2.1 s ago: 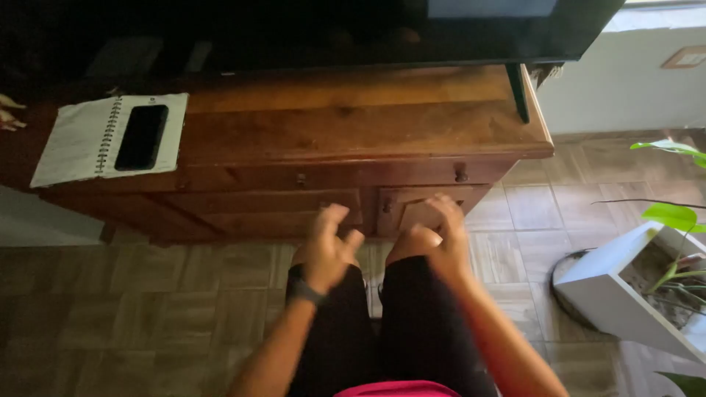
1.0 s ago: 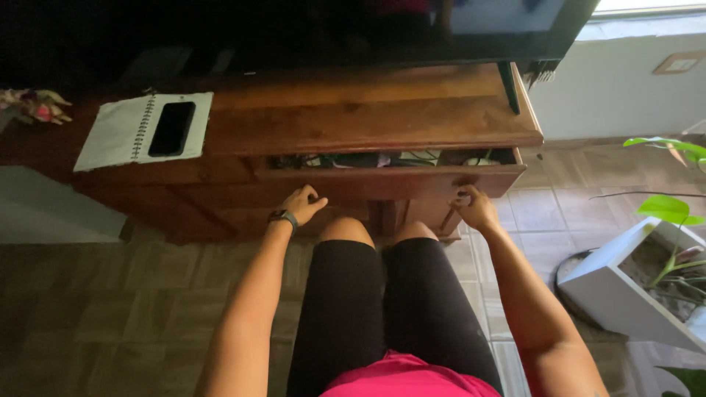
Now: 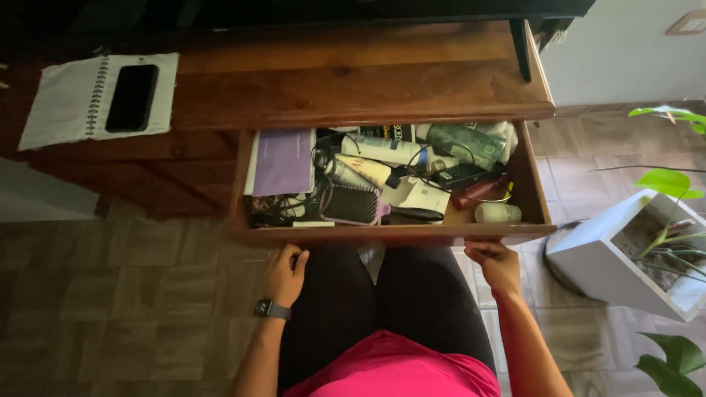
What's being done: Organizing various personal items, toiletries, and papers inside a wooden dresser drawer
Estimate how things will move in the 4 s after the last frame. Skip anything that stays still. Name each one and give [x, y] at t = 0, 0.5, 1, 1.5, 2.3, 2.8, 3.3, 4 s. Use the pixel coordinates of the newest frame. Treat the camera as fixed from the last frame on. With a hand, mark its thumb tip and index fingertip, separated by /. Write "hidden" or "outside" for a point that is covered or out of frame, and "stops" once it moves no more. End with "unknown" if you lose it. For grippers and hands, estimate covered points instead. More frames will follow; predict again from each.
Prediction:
purple envelope: [284, 162] [284, 162] [284, 162] [284, 162] [266, 174] [233, 185] [370, 178] [393, 184]
folded white papers: [252, 165] [252, 165] [252, 165] [252, 165] [252, 165] [252, 165] [297, 196] [275, 188]
left hand: [306, 251]/[300, 255] [304, 277]/[304, 277] [308, 282]/[304, 279] [293, 225]/[284, 205] [273, 220]/[271, 212] [239, 246]/[228, 233] [294, 203]/[282, 199] [263, 198]/[255, 203]
right hand: [462, 248]/[465, 243] [473, 270]/[474, 260] [473, 274]/[473, 265] [460, 264]/[471, 270] [331, 220]/[324, 223] [347, 209]/[346, 209] [388, 199]/[387, 196] [410, 210]/[410, 207]

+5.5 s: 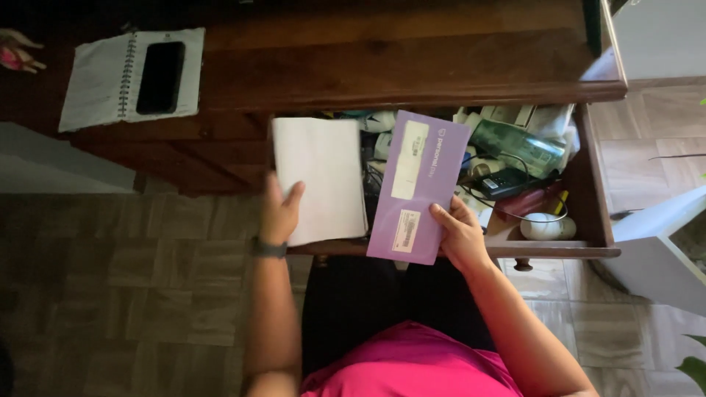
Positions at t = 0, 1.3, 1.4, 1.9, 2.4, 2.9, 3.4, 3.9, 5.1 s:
purple envelope: [418, 187] [527, 152] [549, 115] [530, 74] [540, 59] stops
folded white papers: [320, 180] [467, 150] [490, 115] [486, 75] [494, 65] stops
black cord necklace: [351, 185] [351, 185] [351, 185] [351, 185] [363, 174] [361, 185] [352, 184] [357, 185] [346, 182]
left hand: [303, 182]/[285, 175] [429, 213]/[440, 195] [406, 222]/[417, 214] [376, 226]/[381, 227] [363, 192]/[364, 183] [369, 182]/[369, 180] [345, 175]/[345, 179] [323, 192]/[333, 200] [326, 161]/[315, 157]
right hand: [431, 204]/[432, 198] [540, 159]/[556, 124] [561, 127]/[582, 84] [553, 57]/[560, 35] [553, 60]/[560, 57] [419, 220]/[416, 211] [407, 184]/[399, 198] [413, 184]/[402, 188] [479, 192]/[485, 200]

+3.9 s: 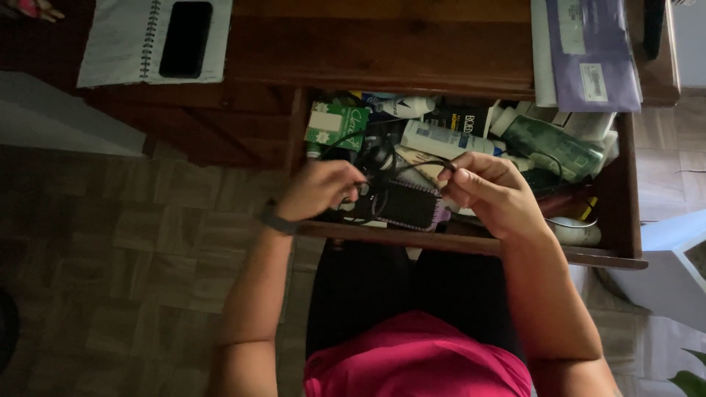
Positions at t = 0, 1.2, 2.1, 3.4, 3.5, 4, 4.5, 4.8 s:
black cord necklace: [392, 168] [378, 164] [400, 154] [474, 134] [481, 96] [495, 30] [503, 44] [503, 44]
left hand: [351, 172]/[360, 181] [361, 139]/[350, 134] [368, 139]/[364, 116] [484, 67]/[483, 48] [500, 41]/[484, 23] [434, 128]/[444, 128] [455, 162]/[458, 136] [441, 152]/[459, 130]
right hand: [455, 172]/[441, 176] [513, 187]/[518, 196] [446, 186]/[446, 194] [485, 118]/[465, 108] [489, 99]/[477, 87] [524, 36]/[505, 34] [504, 83]/[515, 77] [516, 150]/[524, 125]

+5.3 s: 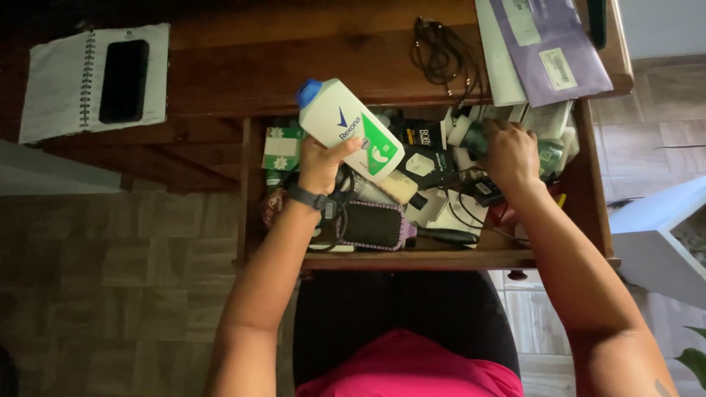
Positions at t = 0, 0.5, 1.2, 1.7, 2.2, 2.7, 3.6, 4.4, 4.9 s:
black cord necklace: [445, 57] [445, 57] hidden hidden [444, 53] [447, 15] [452, 39] stops
white Rexona bottle with blue cap: [351, 130] [333, 127] [327, 21] outside outside stops
green bottle with white pump: [502, 141] [510, 144] [416, 34] [399, 13] [399, 21] stops
black Roby tube: [420, 136] [420, 136] [420, 136] [420, 136] [420, 136] [420, 136] [423, 140] [416, 182] [361, 56]
left hand: [369, 136]/[350, 118] [317, 116]/[323, 108] [338, 27]/[325, 37] [359, 7]/outside [364, 172]/[372, 166] [339, 187]/[350, 173] [331, 179]/[347, 174] [418, 212]/[401, 179] [366, 86]/[339, 60]
right hand: [480, 165]/[486, 126] [506, 179]/[518, 129] [396, 62]/[420, 6] [383, 15]/outside [407, 109]/[430, 65] [409, 55]/[437, 13] [455, 139]/[462, 144] [407, 154]/[417, 138] [459, 218]/[462, 197]

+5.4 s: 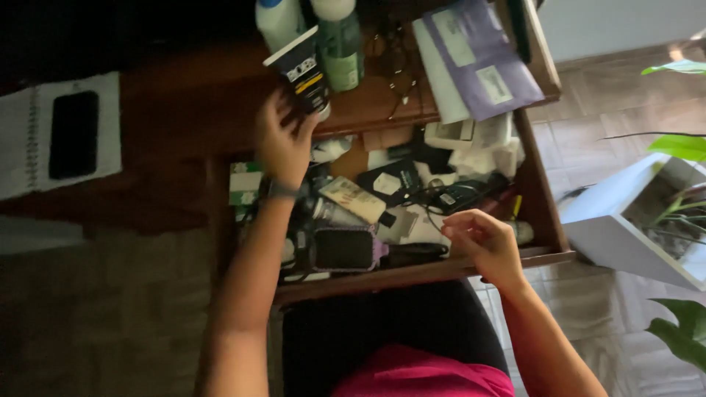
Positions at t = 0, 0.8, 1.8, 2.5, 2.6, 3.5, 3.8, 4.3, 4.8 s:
small white open box: [455, 133] [446, 139] [385, 197] [372, 198] [371, 199] [368, 205] [367, 206] [368, 206] [362, 202]
left hand: [316, 117]/[281, 92] [359, 295]/[347, 283] [368, 210]/[361, 188] [365, 228]/[342, 196] [364, 229]/[341, 197] [354, 229]/[339, 200] [356, 230]/[338, 199] [357, 230]/[342, 203] [356, 223]/[336, 197]
right hand: [446, 231]/[444, 227] [455, 156]/[450, 136] [402, 225]/[396, 232] [371, 213]/[372, 212] [373, 215]/[378, 215] [352, 223]/[360, 214] [353, 228]/[364, 213] [356, 228]/[363, 220] [368, 220]/[373, 210]

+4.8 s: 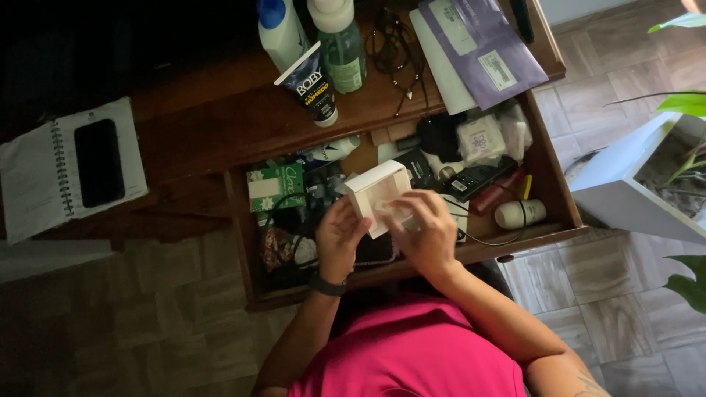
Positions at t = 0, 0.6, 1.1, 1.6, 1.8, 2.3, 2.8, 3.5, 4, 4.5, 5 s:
small white open box: [379, 197] [381, 202] [379, 206] [362, 225] [356, 228] [246, 142] [218, 100] [207, 105] stops
black power cable: [300, 219] [300, 219] [300, 219] [300, 219] [300, 219] [300, 219] [300, 219] [304, 221] [304, 226] [291, 228] [316, 192]
left hand: [374, 217]/[352, 193] [376, 224]/[355, 199] [367, 223]/[351, 202] [357, 224]/[343, 210] [353, 225]/[339, 217] [236, 149]/[212, 143] [206, 102]/[209, 106] [312, 247]/[289, 192] [297, 226]/[290, 214] [274, 242]/[284, 221] [290, 219]/[307, 230]
right hand: [387, 214]/[391, 205] [391, 202]/[410, 204] [390, 206]/[413, 174] [368, 231]/[378, 196] [367, 240]/[377, 196] [389, 224]/[389, 202] [395, 204]/[396, 194] [335, 225]/[335, 200] [328, 254]/[336, 228] [333, 209]/[337, 215] [380, 176]/[355, 171]

